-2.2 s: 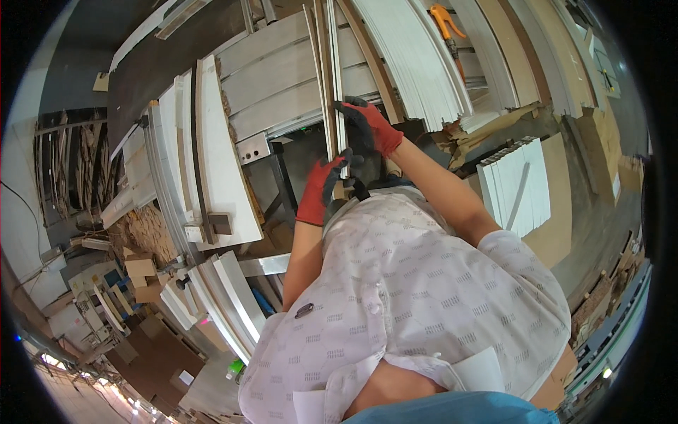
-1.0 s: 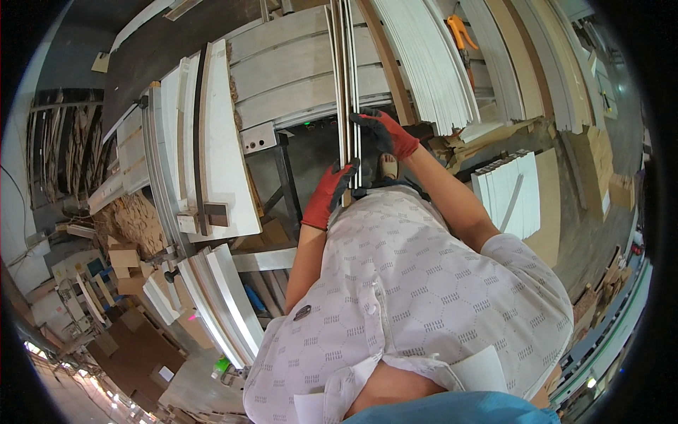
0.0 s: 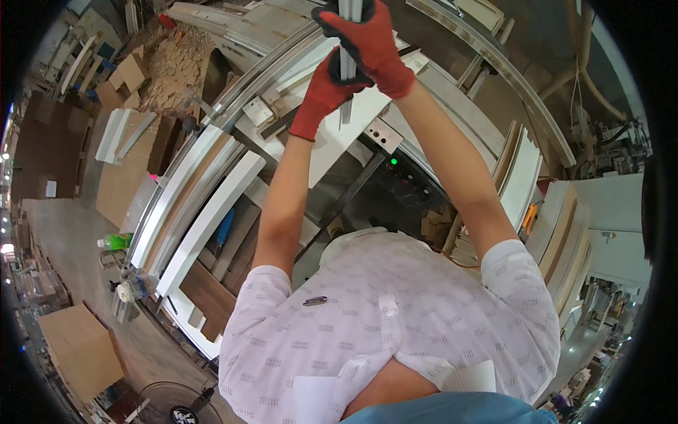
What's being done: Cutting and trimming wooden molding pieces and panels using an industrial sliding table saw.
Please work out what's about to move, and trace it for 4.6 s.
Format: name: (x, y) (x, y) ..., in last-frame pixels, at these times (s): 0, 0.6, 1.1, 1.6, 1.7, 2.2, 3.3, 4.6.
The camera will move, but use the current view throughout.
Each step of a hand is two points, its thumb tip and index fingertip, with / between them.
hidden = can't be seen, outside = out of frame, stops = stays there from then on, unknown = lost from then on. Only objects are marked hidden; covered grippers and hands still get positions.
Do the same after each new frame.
bundle of wooden molding strips: (350, 16) (351, 16) (399, 44) (343, 69) (347, 68) (335, 74) (337, 82) (340, 69)
sliding saw table with white jig: (323, 106) (323, 106) (323, 106) (323, 106) (323, 106) (323, 106) (323, 106) (340, 93)
left hand: (368, 90)/(349, 56) (354, 95)/(332, 82) (377, 102)/(358, 77) (323, 88)/(322, 72) (327, 88)/(327, 70) (311, 97)/(312, 79) (325, 86)/(330, 67) (335, 83)/(334, 65)
right hand: (323, 16)/(333, 0) (319, 57)/(329, 45) (417, 35)/(409, 31) (366, 58)/(362, 58) (369, 62)/(366, 65) (374, 55)/(380, 57) (396, 39)/(407, 45) (357, 69)/(348, 50)

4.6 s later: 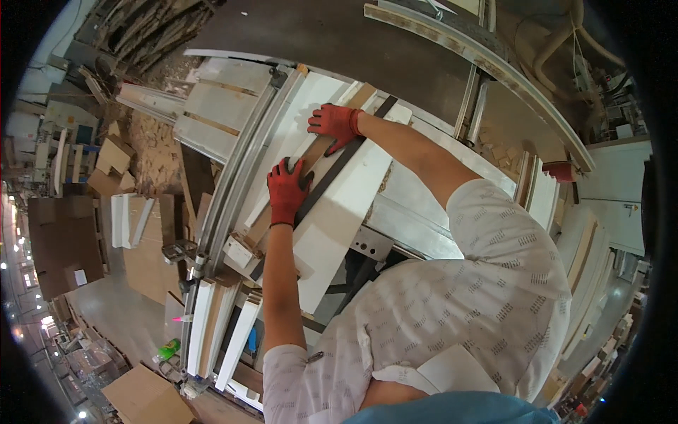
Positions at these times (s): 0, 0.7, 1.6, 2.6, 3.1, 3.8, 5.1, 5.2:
bundle of wooden molding strips: (309, 159) (305, 164) (303, 165) (308, 162) (309, 158) (303, 164) (331, 138) (336, 138)
sliding saw table with white jig: (318, 191) (314, 196) (315, 195) (314, 191) (325, 177) (320, 186) (317, 175) (317, 175)
left hand: (310, 178)/(302, 157) (295, 197)/(271, 178) (295, 197)/(273, 178) (300, 192)/(277, 173) (308, 179)/(282, 166) (298, 185)/(276, 174) (320, 158)/(312, 137) (321, 163)/(311, 138)
right hand: (329, 150)/(312, 129) (328, 153)/(313, 131) (329, 152)/(314, 130) (333, 151)/(317, 127) (333, 148)/(320, 115) (323, 156)/(314, 122) (400, 76)/(398, 59) (407, 78)/(405, 58)

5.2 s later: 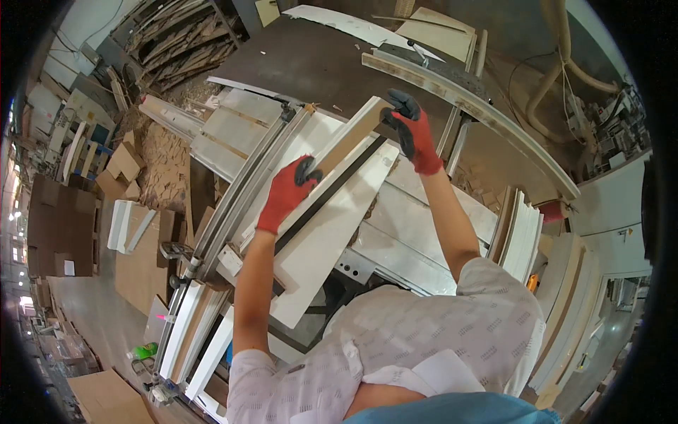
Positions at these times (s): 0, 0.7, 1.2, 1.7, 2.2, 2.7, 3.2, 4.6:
bundle of wooden molding strips: (328, 159) (306, 201) (338, 202) (329, 205) (338, 192) (339, 190) (339, 193) (344, 185)
left hand: (314, 180)/(308, 159) (290, 211)/(289, 211) (317, 221)/(313, 223) (285, 233)/(290, 232) (337, 209)/(330, 192) (336, 215)/(329, 199) (292, 254)/(282, 258) (298, 223)/(302, 230)
right hand: (391, 111)/(391, 94) (362, 189)/(351, 165) (374, 183)/(358, 164) (362, 172)/(361, 142) (395, 124)/(400, 129) (399, 124)/(401, 128) (405, 122)/(407, 126) (409, 124)/(413, 127)

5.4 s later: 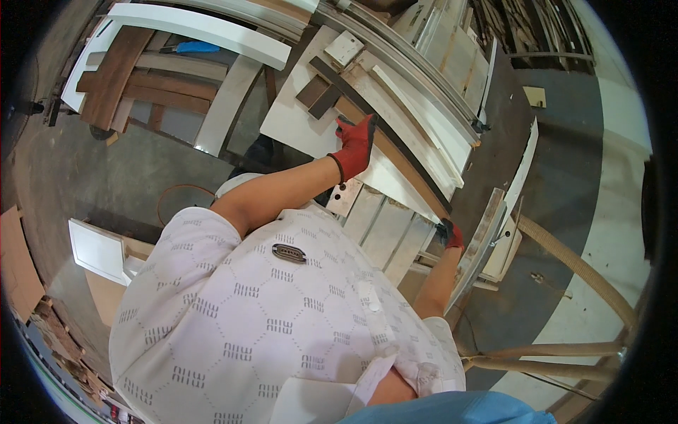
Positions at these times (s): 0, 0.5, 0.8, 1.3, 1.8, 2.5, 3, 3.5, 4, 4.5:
left hand: (365, 115)/(348, 117) (357, 119)/(323, 110) (354, 118)/(330, 104) (363, 119)/(338, 105) (370, 113)/(339, 114) (363, 112)/(340, 115) (379, 150)/(361, 128) (380, 161)/(400, 151) (394, 165)/(414, 160) (394, 160)/(412, 155)

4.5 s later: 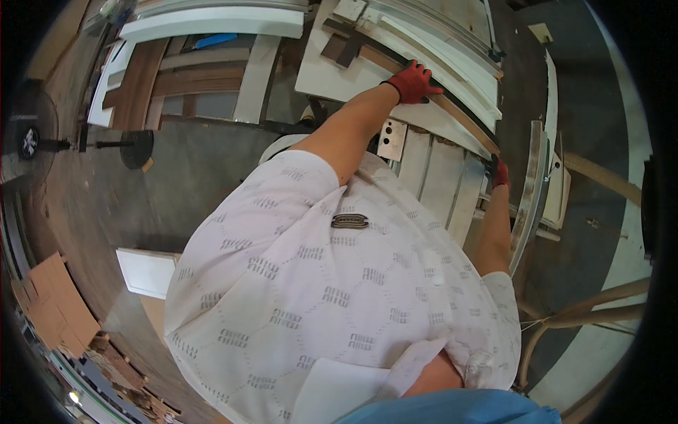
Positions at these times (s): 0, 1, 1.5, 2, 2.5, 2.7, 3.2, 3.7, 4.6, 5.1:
sliding saw table with white jig: (408, 69) (418, 82) (414, 80) (419, 81) (418, 82) (418, 82) (417, 81) (404, 74) (402, 76) (412, 78)
left hand: (426, 101)/(441, 92) (400, 99)/(420, 88) (400, 98)/(422, 90) (404, 100)/(426, 92) (404, 99)/(426, 91) (404, 100)/(425, 91) (403, 97)/(424, 90) (411, 99)/(431, 90) stops
right hand: (493, 150)/(488, 154) (440, 119)/(458, 104) stops

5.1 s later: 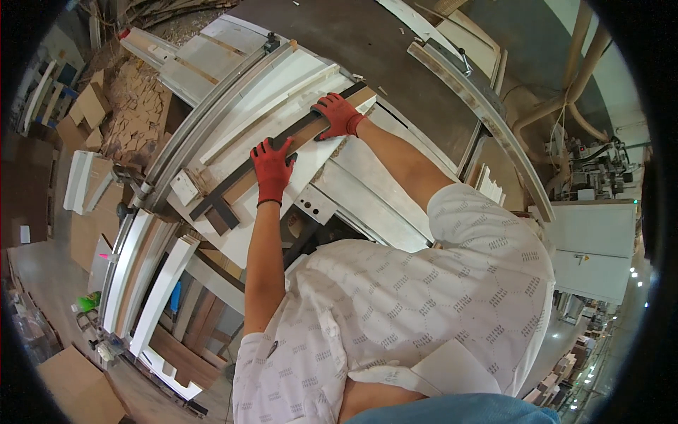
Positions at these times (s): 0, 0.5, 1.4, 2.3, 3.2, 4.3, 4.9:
bundle of wooden molding strips: (301, 138) (297, 141) (314, 135) (149, 263) (136, 288) stops
left hand: (291, 160)/(290, 137) (289, 164)/(288, 140) (280, 164)/(277, 164) (123, 300)/(131, 303) (160, 330)/(136, 310) (327, 303)/(333, 277) (388, 282)/(385, 273)
right hand: (320, 138)/(313, 107) (318, 137)/(314, 107) (423, 74)/(414, 71) (165, 199)/(165, 194) (200, 262)/(168, 252) (348, 304)/(359, 281) (403, 317)/(404, 312)

